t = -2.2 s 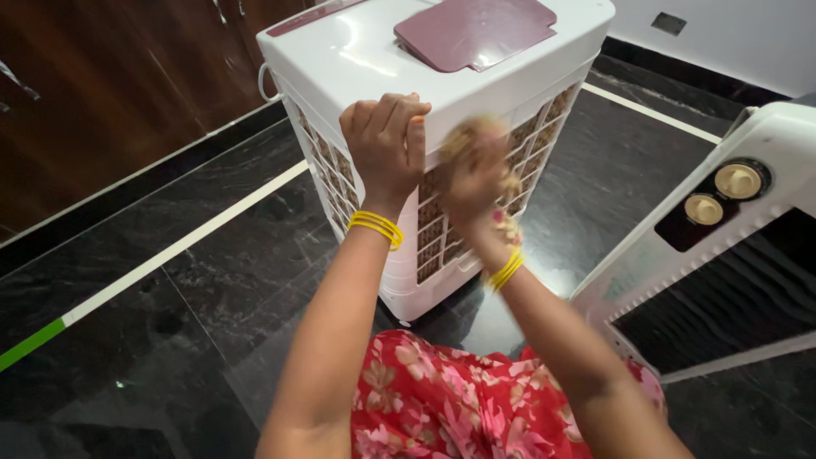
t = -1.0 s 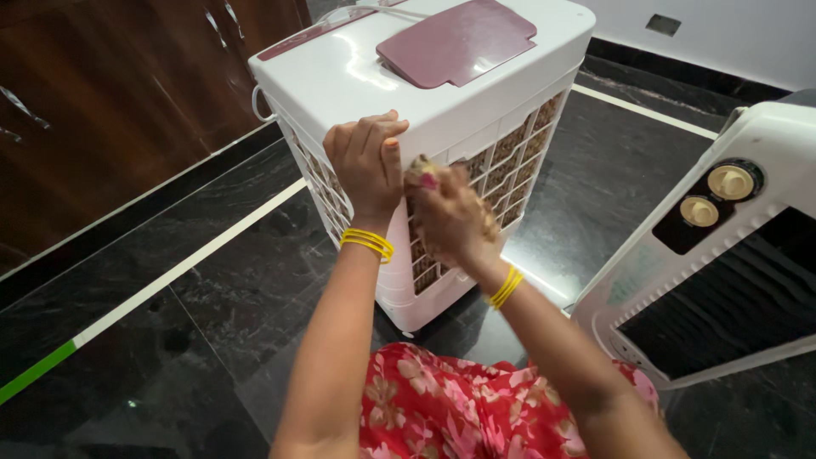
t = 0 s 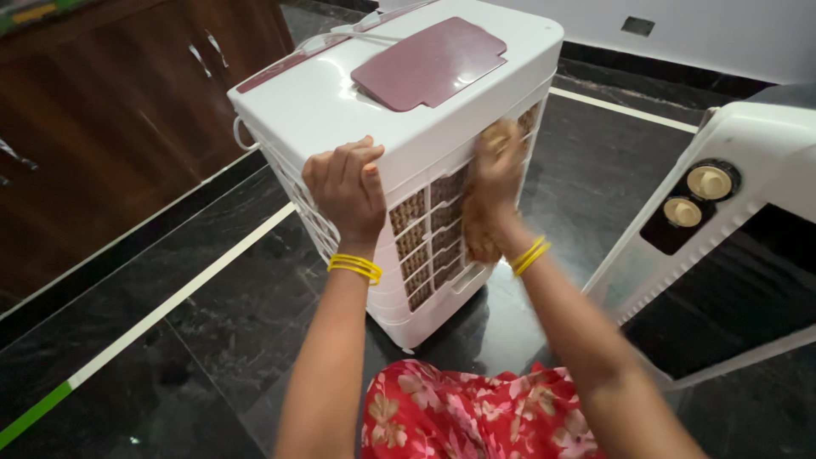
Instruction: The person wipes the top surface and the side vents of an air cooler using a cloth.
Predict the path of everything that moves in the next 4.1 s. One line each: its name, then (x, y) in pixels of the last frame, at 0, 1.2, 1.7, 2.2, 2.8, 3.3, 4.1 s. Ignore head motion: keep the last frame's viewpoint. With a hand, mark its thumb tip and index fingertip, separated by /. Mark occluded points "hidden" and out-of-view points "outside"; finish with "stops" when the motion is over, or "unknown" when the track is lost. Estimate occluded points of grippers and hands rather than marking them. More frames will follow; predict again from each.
beige and pink patterned cloth: (485, 191) (425, 244) (443, 259) (409, 254) (415, 250) (436, 266) (435, 242)
left hand: (373, 158)/(380, 152) (383, 176)/(376, 157) (402, 265)/(393, 234) (380, 260)/(340, 253) (352, 249)/(344, 237) (387, 246)/(331, 242) (382, 244)/(328, 240)
right hand: (483, 136)/(504, 121) (420, 244)/(412, 225) (436, 233)/(429, 224) (419, 270)/(408, 252) (410, 266)/(413, 240) (441, 262)/(441, 252) (425, 240)/(440, 212)

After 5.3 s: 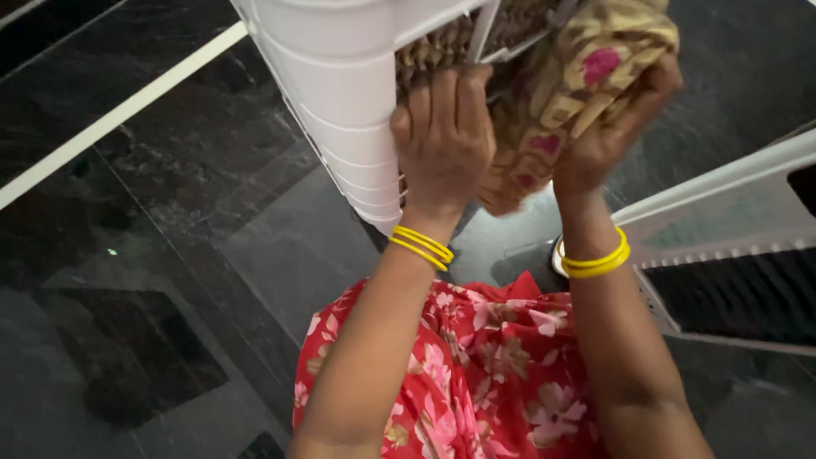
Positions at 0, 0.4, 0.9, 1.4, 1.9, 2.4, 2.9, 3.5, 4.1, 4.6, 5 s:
beige and pink patterned cloth: (567, 96) (581, 106) (585, 141) (533, 75) (485, 105) (468, 96) (578, 121) (587, 81) (595, 93) (553, 58) (670, 18)
left hand: (471, 90)/(476, 67) (470, 133)/(476, 124) (435, 138)/(438, 128) (470, 103)/(448, 63) (466, 101)/(471, 95) (468, 120)/(474, 124) (567, 98)/(590, 78) (557, 68)/(571, 53) (548, 80)/(570, 47) (541, 99)/(564, 65) (649, 62)/outside
right hand: (584, 90)/(600, 76) (609, 98)/(668, 60) (772, 77)/(788, 40) (591, 72)/(641, 31) (527, 103)/(515, 62) (489, 106)/(484, 83) (611, 68)/(619, 12) (613, 44)/(600, 10) (654, 43)/outside (576, 99)/(577, 53) outside

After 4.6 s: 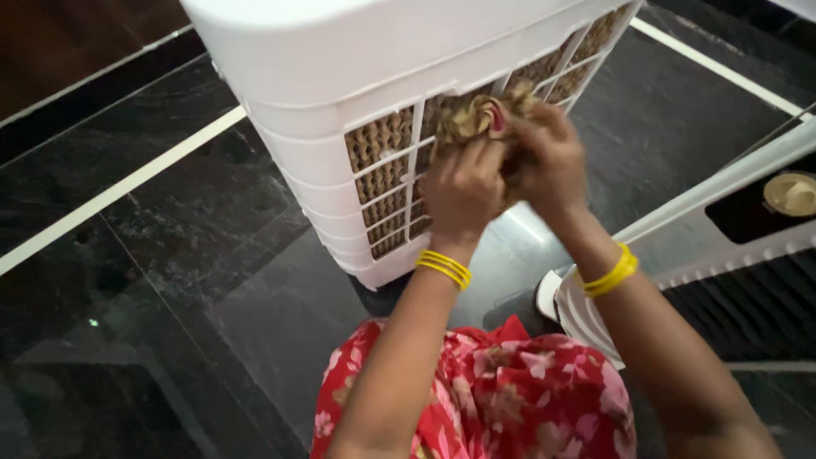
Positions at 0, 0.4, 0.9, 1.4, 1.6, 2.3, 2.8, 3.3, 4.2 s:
beige and pink patterned cloth: (495, 125) (578, 96) (555, 146) (557, 110) (526, 148) (434, 172) (445, 226) (413, 197) (490, 188)
left hand: (487, 155)/(501, 130) (568, 127)/(586, 62) (563, 147)/(568, 89) (559, 175)/(556, 120) (531, 197)/(531, 162) (425, 228)/(411, 189) (411, 235)/(398, 196) (430, 218)/(408, 179) (479, 221)/(480, 169)
right hand: (518, 155)/(514, 121) (595, 76)/(598, 35) (581, 136)/(577, 107) (567, 103)/(593, 65) (540, 161)/(539, 143) (430, 189)/(441, 165) (446, 188)/(440, 169) (434, 202)/(426, 164) (520, 185)/(513, 152)

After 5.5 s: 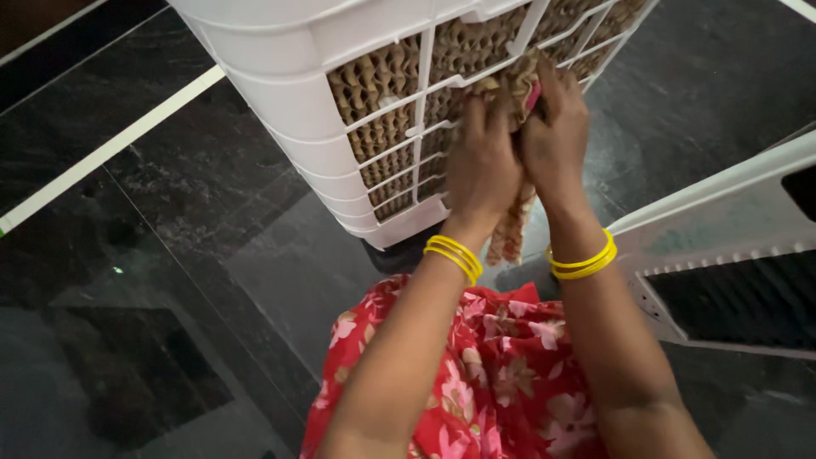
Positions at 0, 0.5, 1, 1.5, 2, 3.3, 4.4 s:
beige and pink patterned cloth: (514, 108) (539, 121) (589, 62) (568, 97) (579, 82) (423, 157) (439, 165)
left hand: (507, 135)/(503, 90) (510, 140)/(518, 109) (587, 100)/(596, 40) (561, 108)/(560, 86) (563, 107)/(568, 55) (433, 197)/(396, 149) (462, 193)/(427, 156)
right hand: (528, 93)/(535, 57) (569, 104)/(567, 80) (598, 83)/(598, 43) (577, 111)/(573, 92) (569, 89)/(586, 62) (428, 160)/(433, 135) (439, 185)/(440, 155)

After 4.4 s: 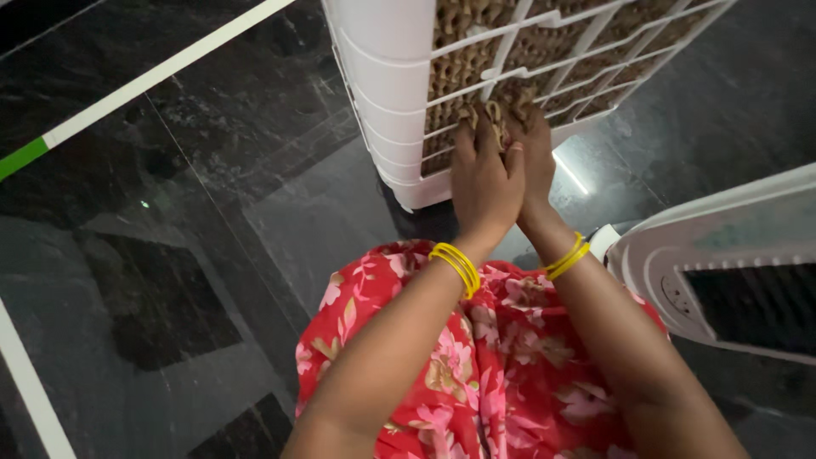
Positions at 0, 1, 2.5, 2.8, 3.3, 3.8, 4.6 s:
beige and pink patterned cloth: (497, 112) (556, 95) (634, 72) (635, 63) (576, 118) (517, 129) (495, 146)
left hand: (519, 143)/(488, 99) (588, 113)/(557, 70) (631, 105)/(620, 49) (610, 97)/(630, 41) (571, 153)/(564, 105) (500, 165)/(482, 117) (491, 172)/(474, 131)
right hand: (492, 135)/(498, 103) (570, 86)/(592, 60) (648, 73)/(673, 44) (626, 63)/(646, 37) (566, 133)/(583, 116) (474, 159)/(492, 125) (482, 162)/(495, 133)

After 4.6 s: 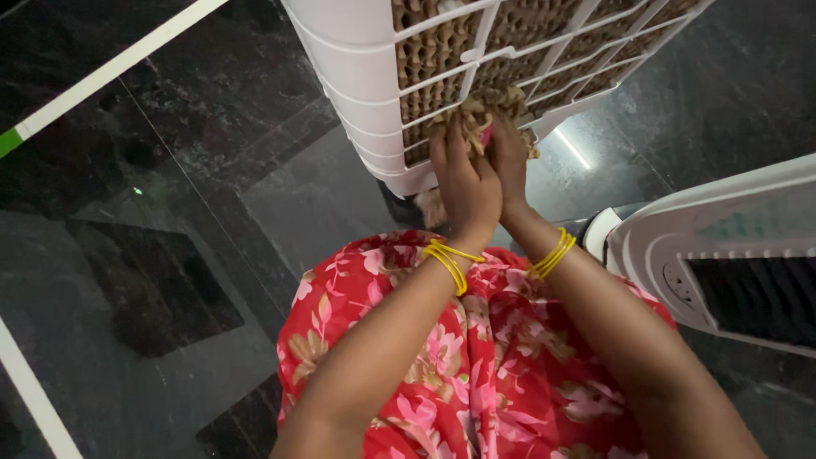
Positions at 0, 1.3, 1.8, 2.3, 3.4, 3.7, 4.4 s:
beige and pink patterned cloth: (479, 125) (470, 127) (470, 130) (460, 131) (499, 113) (500, 115) (521, 123)
left hand: (476, 153)/(456, 110) (490, 149)/(453, 117) (480, 153)/(461, 128) (484, 145)/(452, 125) (558, 125)/(527, 98) (553, 123)/(520, 97) (562, 133)/(549, 119)
right hand: (468, 142)/(480, 110) (479, 138)/(479, 121) (479, 147)/(482, 127) (472, 143)/(469, 117) (522, 110)/(533, 89) (523, 102)/(529, 87) (545, 117)/(552, 106)

